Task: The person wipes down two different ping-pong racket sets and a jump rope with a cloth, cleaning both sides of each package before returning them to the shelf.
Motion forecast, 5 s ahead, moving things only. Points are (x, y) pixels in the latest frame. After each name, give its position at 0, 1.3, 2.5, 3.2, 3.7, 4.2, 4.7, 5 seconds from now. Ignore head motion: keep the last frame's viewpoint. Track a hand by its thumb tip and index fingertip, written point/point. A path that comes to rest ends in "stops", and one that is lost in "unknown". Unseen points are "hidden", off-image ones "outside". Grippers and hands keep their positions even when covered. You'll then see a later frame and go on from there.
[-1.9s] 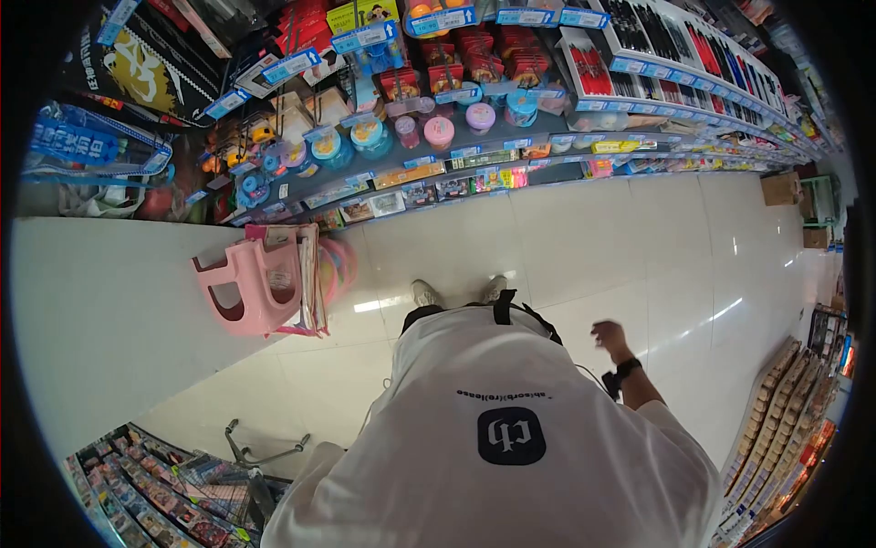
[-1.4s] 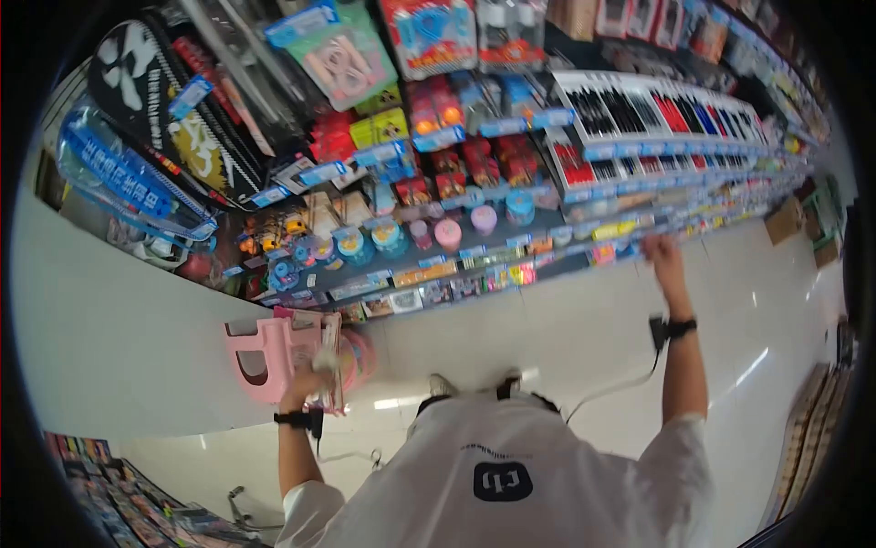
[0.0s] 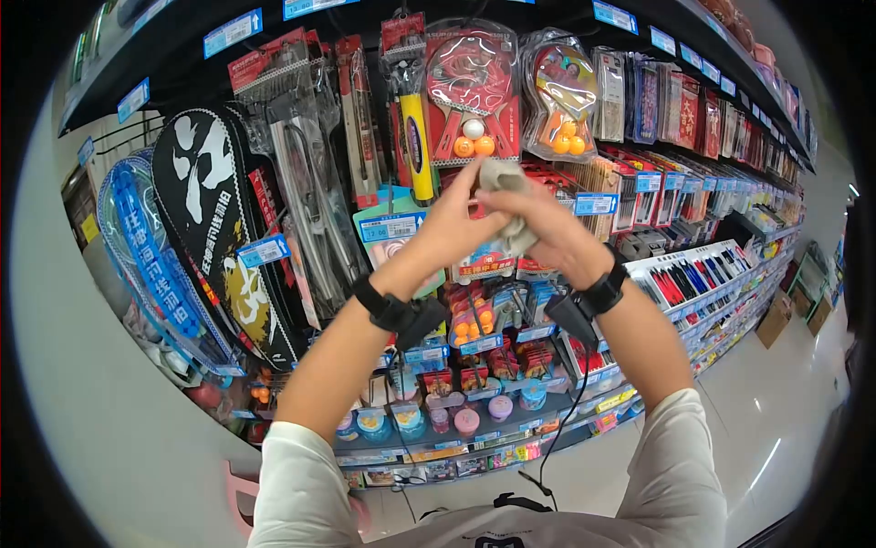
red ping-pong racket set package: (472, 96) (480, 95) (519, 87) (559, 104) (534, 359) (512, 476) (536, 467) (547, 466)
beige cleaning cloth: (506, 203) (522, 96) (568, 87) (599, 98) (584, 316) (486, 471) (522, 419) (521, 445)
left hand: (512, 212)/(492, 161) (442, 79)/(411, 86) (464, 64)/(443, 74) (486, 79)/(461, 86) (513, 388)/(465, 349) (499, 488)/(471, 461) (525, 488)/(498, 456) (533, 481)/(510, 451)
right hand: (489, 188)/(483, 177) (514, 84)/(508, 91) (561, 67)/(555, 62) (590, 81)/(581, 75) (576, 307)/(574, 293) (506, 460)/(490, 459) (534, 424)/(528, 414) (538, 433)/(531, 428)

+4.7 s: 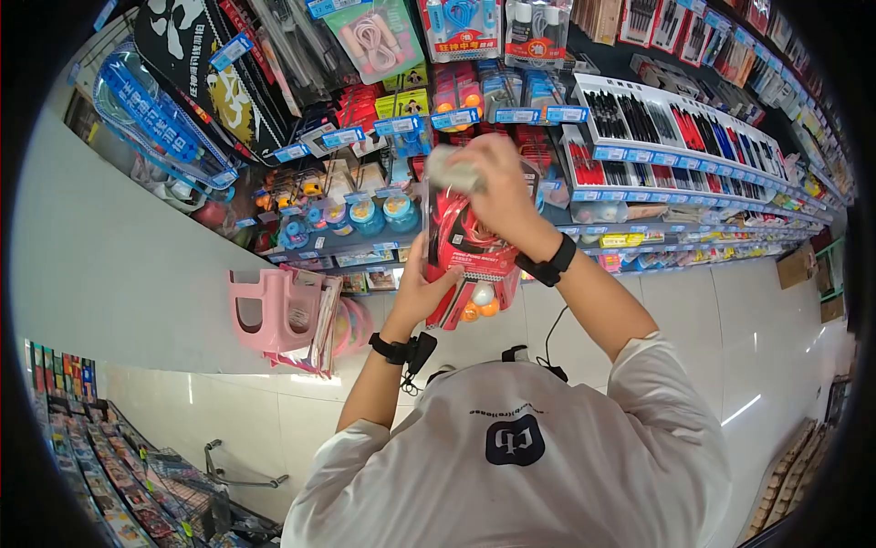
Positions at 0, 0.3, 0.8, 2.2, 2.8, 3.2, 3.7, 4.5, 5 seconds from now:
red ping-pong racket set package: (472, 240) (485, 243) (477, 233) (424, 211) (445, 213) (441, 209) (458, 216) (481, 218) (495, 208)
beige cleaning cloth: (453, 171) (448, 201) (485, 179) (495, 215) (514, 194) (509, 210) (531, 195) (526, 162) (571, 142)
left hand: (463, 268)/(440, 224) (475, 262)/(453, 220) (462, 256)/(436, 215) (404, 237)/(379, 211) (426, 239)/(401, 210) (425, 239)/(402, 209) (451, 246)/(419, 209) (471, 254)/(451, 207) (455, 282)/(450, 255)
right hand: (471, 183)/(456, 163) (475, 195)/(459, 180) (506, 189)/(485, 171) (496, 225)/(495, 205) (513, 204)/(511, 181) (511, 219)/(509, 196) (526, 194)/(528, 173) (523, 173)/(527, 151) (556, 139)/(567, 128)

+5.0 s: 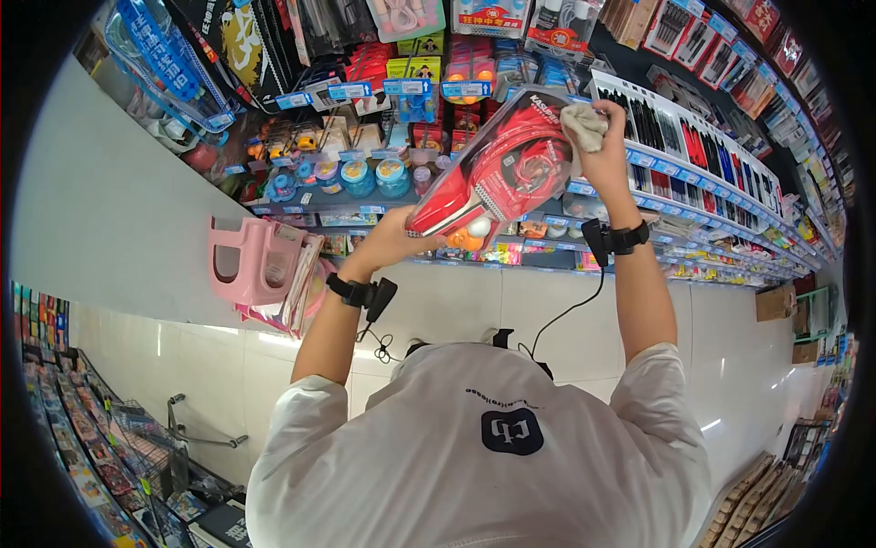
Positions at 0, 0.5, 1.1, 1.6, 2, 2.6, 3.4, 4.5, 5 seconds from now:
red ping-pong racket set package: (497, 178) (494, 170) (484, 170) (496, 159) (487, 160) (459, 157) (433, 174) (449, 169) (461, 183)
beige cleaning cloth: (583, 127) (480, 206) (459, 208) (455, 200) (506, 153) (547, 175) (501, 190) (454, 196) (463, 145)
left hand: (445, 248)/(443, 220) (463, 234)/(456, 223) (462, 231)/(461, 221) (465, 228)/(466, 214) (456, 223)/(459, 212) (415, 209)/(436, 196) (410, 206)/(424, 196) (432, 201)/(436, 185) (458, 214)/(458, 195)
right hand: (570, 122)/(581, 113) (489, 201)/(476, 193) (471, 206)/(457, 195) (466, 207)/(455, 196) (513, 164)/(506, 143) (520, 181)/(535, 155) (515, 200)/(503, 183) (471, 207)/(446, 185) (471, 169)/(446, 135)

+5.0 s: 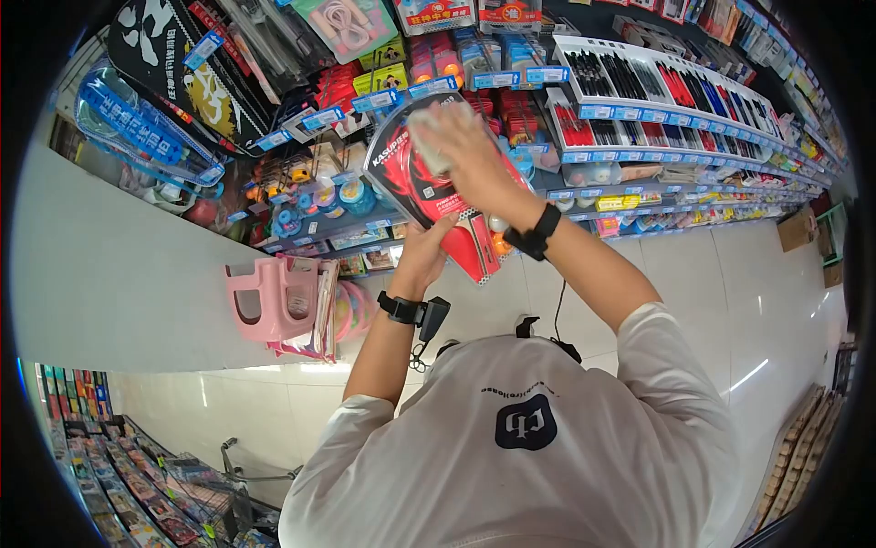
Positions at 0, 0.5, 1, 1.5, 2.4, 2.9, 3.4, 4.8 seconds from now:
red ping-pong racket set package: (445, 182) (423, 174) (418, 169) (398, 173) (381, 185) (389, 157) (388, 138) (363, 155)
beige cleaning cloth: (433, 145) (470, 164) (470, 207) (441, 207) (441, 181) (439, 201) (490, 116) (465, 188)
left hand: (448, 213)/(445, 194) (419, 203)/(422, 190) (399, 191)/(414, 182) (383, 194)/(400, 185) (362, 200)/(379, 190) (357, 183)/(377, 170) (375, 171)/(389, 155) (346, 176)/(363, 162)
right hand: (448, 166)/(412, 141) (477, 199)/(442, 177) (481, 220)/(458, 218) (454, 228)/(431, 210) (453, 195)/(437, 171) (455, 215)/(436, 201) (492, 124)/(492, 100) (460, 194)/(464, 167)

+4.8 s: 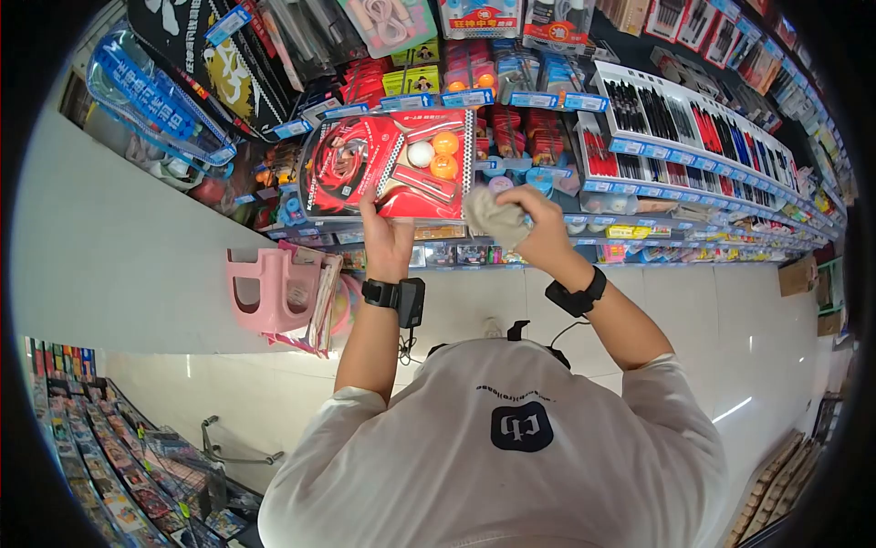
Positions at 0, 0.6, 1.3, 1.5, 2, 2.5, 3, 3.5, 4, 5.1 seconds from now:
red ping-pong racket set package: (390, 164) (378, 157) (416, 186) (434, 160) (392, 176) (431, 201) (435, 210) (437, 198) (426, 204) (443, 178)
beige cleaning cloth: (495, 218) (523, 161) (501, 183) (505, 181) (432, 264) (373, 225) (385, 190) (381, 226) (464, 147) (414, 205)
left hand: (370, 185)/(389, 172) (388, 196)/(383, 182) (389, 227)/(391, 190) (403, 205)/(376, 178) (375, 210)/(380, 188) (398, 232)/(400, 207) (411, 242)/(413, 215) (404, 235)/(409, 207) (394, 231)/(400, 203) (437, 227)/(419, 190)
right hand: (489, 223)/(498, 196) (519, 167)/(531, 145) (480, 193)/(497, 160) (474, 190)/(501, 159) (439, 260)/(427, 229) (391, 222)/(351, 199) (401, 190)/(372, 163) (401, 231)/(367, 217) (460, 167)/(441, 132) (441, 204)/(410, 177)

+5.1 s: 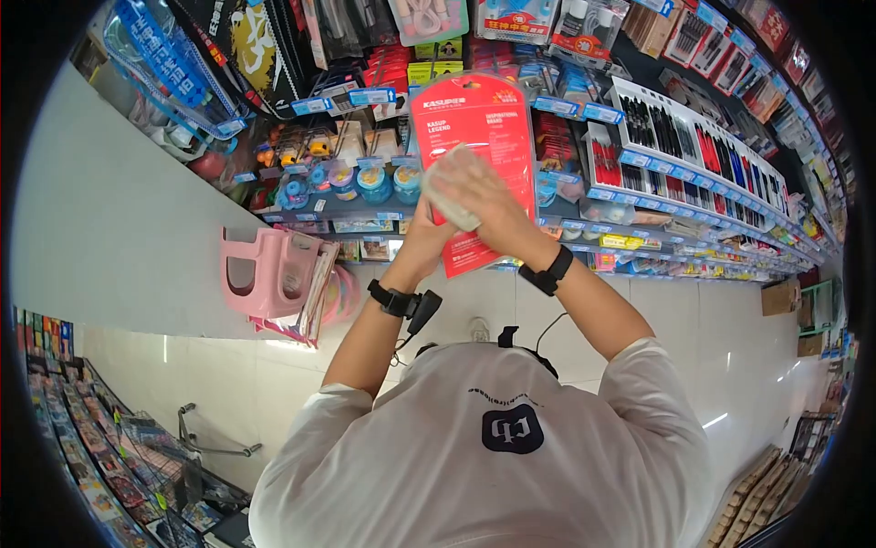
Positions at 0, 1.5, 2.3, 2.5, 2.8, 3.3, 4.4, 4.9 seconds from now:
red ping-pong racket set package: (476, 167) (466, 153) (451, 141) (447, 151) (448, 143) (439, 135) outside hidden
beige cleaning cloth: (450, 189) (459, 210) (471, 221) (531, 178) (514, 206) (548, 178) outside hidden
left hand: (467, 214)/(449, 177) (410, 184)/(442, 170) (410, 165)/(443, 159) (408, 167)/(442, 159) (403, 163)/(438, 154) (405, 156)/(426, 143) outside unknown
right hand: (476, 191)/(451, 161) (463, 237)/(439, 217) (495, 227)/(470, 208) (521, 211)/(498, 192) (519, 229)/(495, 217) (548, 196)/(528, 173) outside unknown

